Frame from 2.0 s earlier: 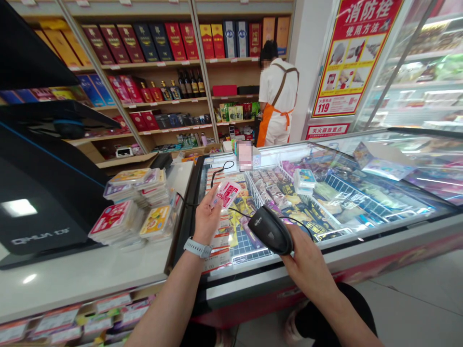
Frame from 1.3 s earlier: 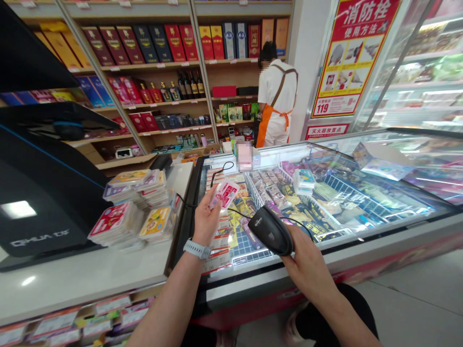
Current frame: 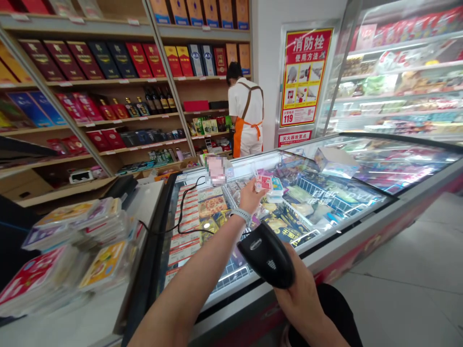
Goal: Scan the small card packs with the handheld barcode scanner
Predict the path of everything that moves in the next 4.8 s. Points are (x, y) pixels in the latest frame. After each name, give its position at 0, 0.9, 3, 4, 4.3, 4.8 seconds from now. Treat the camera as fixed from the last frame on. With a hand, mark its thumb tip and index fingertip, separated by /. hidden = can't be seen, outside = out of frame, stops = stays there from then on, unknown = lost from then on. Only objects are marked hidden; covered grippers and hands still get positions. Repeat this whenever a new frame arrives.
black handheld barcode scanner: (268, 255) (270, 256) (260, 257) (258, 256) (254, 257) (249, 251)
yellow card pack: (104, 265) (104, 265) (105, 256) (198, 210) stops
right hand: (278, 268)/(270, 246) (276, 267)/(269, 245) (269, 272)/(264, 250) (268, 270)/(262, 250) (266, 269)/(259, 249) (261, 265)/(255, 247)

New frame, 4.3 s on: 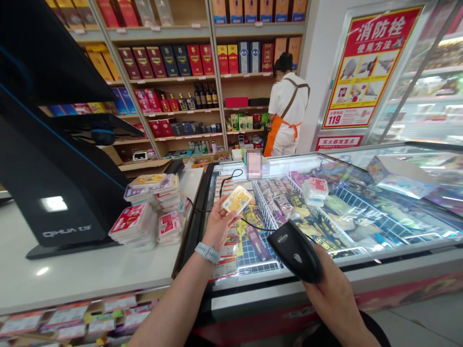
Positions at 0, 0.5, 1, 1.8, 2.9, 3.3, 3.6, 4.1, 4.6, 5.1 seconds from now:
black handheld barcode scanner: (295, 252) (290, 245) (288, 245) (282, 236) (278, 232) (277, 233) (277, 233) (277, 233) (277, 233) (282, 235)
right hand: (307, 266)/(302, 246) (302, 262)/(297, 243) (300, 261)/(295, 242) (293, 252)/(289, 236) (289, 250)/(285, 236) (288, 249)/(285, 237) (288, 250)/(285, 237) (288, 249)/(284, 235) (289, 250)/(285, 235) (293, 253)/(289, 237)

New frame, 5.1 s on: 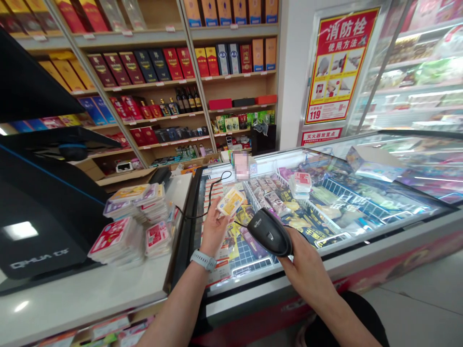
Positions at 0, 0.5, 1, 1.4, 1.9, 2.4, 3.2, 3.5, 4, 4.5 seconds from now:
black handheld barcode scanner: (270, 232) (277, 235) (290, 245) (301, 246) (301, 246) (296, 246) (292, 245) (289, 245) stops
yellow card pack: (231, 202) (254, 207) (281, 179) (301, 177) stops
red and white card pack: (157, 235) (157, 235) (157, 235) (157, 235) (157, 235) (157, 235) (157, 235) (157, 235) (160, 232) (169, 234)
left hand: (232, 215)/(220, 198) (250, 215)/(248, 198) (275, 189)/(278, 181) (299, 183)/(302, 177) (300, 184)/(304, 177) (286, 194)/(288, 179) (220, 223)/(218, 202) (184, 235)/(171, 217) (168, 246)/(172, 229) (170, 248)/(180, 230)
right hand: (281, 248)/(277, 233) (291, 252)/(285, 235) (303, 258)/(295, 237) (309, 260)/(303, 235) (309, 259)/(303, 235) (306, 259)/(299, 237) (301, 260)/(296, 241) stops

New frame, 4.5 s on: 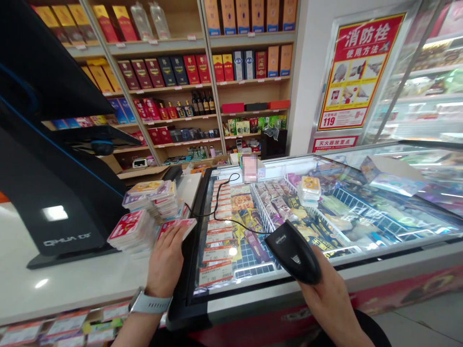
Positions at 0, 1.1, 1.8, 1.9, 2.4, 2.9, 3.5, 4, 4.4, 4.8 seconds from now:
black handheld barcode scanner: (293, 252) (288, 243) (271, 192) (267, 193) (271, 198) (267, 203) (266, 205) stops
red and white card pack: (178, 228) (223, 231) (232, 206) (232, 207) (234, 199) (225, 195) stops
left hand: (178, 242)/(188, 226) (216, 228)/(215, 226) (234, 200)/(231, 197) (236, 201)/(234, 198) (236, 207)/(232, 202) (228, 201)/(220, 193) stops
right hand: (303, 267)/(299, 248) (299, 260)/(295, 242) (278, 205)/(276, 195) (275, 204)/(273, 195) (276, 210)/(276, 202) (273, 214)/(271, 204) (271, 215)/(270, 205) stops

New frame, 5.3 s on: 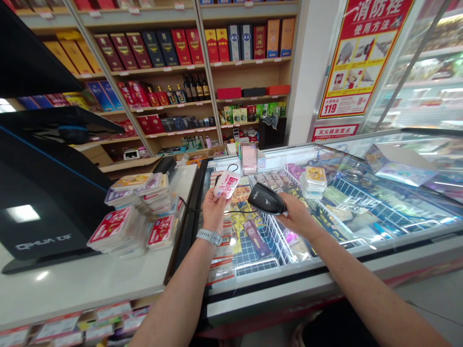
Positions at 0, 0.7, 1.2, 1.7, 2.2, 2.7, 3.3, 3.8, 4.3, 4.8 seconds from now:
black handheld barcode scanner: (266, 200) (266, 200) (267, 199) (268, 200) (281, 205) (299, 199) (302, 199) (293, 200) (288, 203) (285, 204)
red and white card pack: (226, 185) (227, 185) (226, 185) (231, 186) (264, 177) (314, 167) (319, 171) stops
left hand: (228, 193)/(221, 189) (227, 193)/(221, 189) (228, 193)/(221, 189) (234, 194)/(227, 190) (261, 184)/(257, 178) (306, 175)/(312, 170) (316, 198)/(326, 171) (292, 185)/(298, 171) (258, 213)/(261, 187) (193, 233)/(187, 211)
right hand: (274, 211)/(272, 201) (274, 211)/(272, 203) (274, 211)/(272, 201) (275, 211)/(274, 202) (288, 219)/(288, 205) (301, 212)/(305, 200) (303, 212)/(307, 200) (297, 214)/(300, 202) (292, 216)/(296, 209) (290, 218)/(292, 208)

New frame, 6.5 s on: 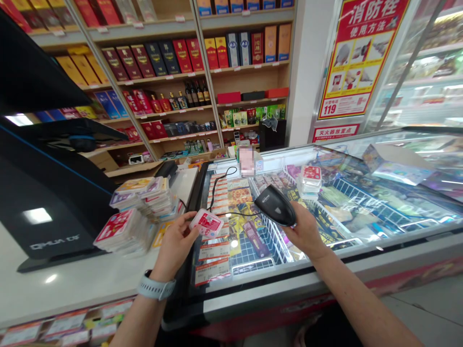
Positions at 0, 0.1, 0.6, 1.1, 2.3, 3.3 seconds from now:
black handheld barcode scanner: (276, 205) (275, 206) (276, 205) (275, 206) (265, 210) (263, 211)
red and white card pack: (208, 223) (211, 224) (222, 226) (207, 235) (225, 194) (225, 193)
left hand: (203, 226)/(198, 214) (206, 225)/(201, 214) (226, 232)/(225, 218) (211, 238)/(209, 233) (223, 203)/(223, 198) (226, 205)/(223, 198)
right hand: (280, 220)/(282, 207) (281, 220)/(281, 208) (282, 219)/(282, 208) (280, 220)/(281, 208) (276, 222)/(271, 211) (274, 223)/(271, 212)

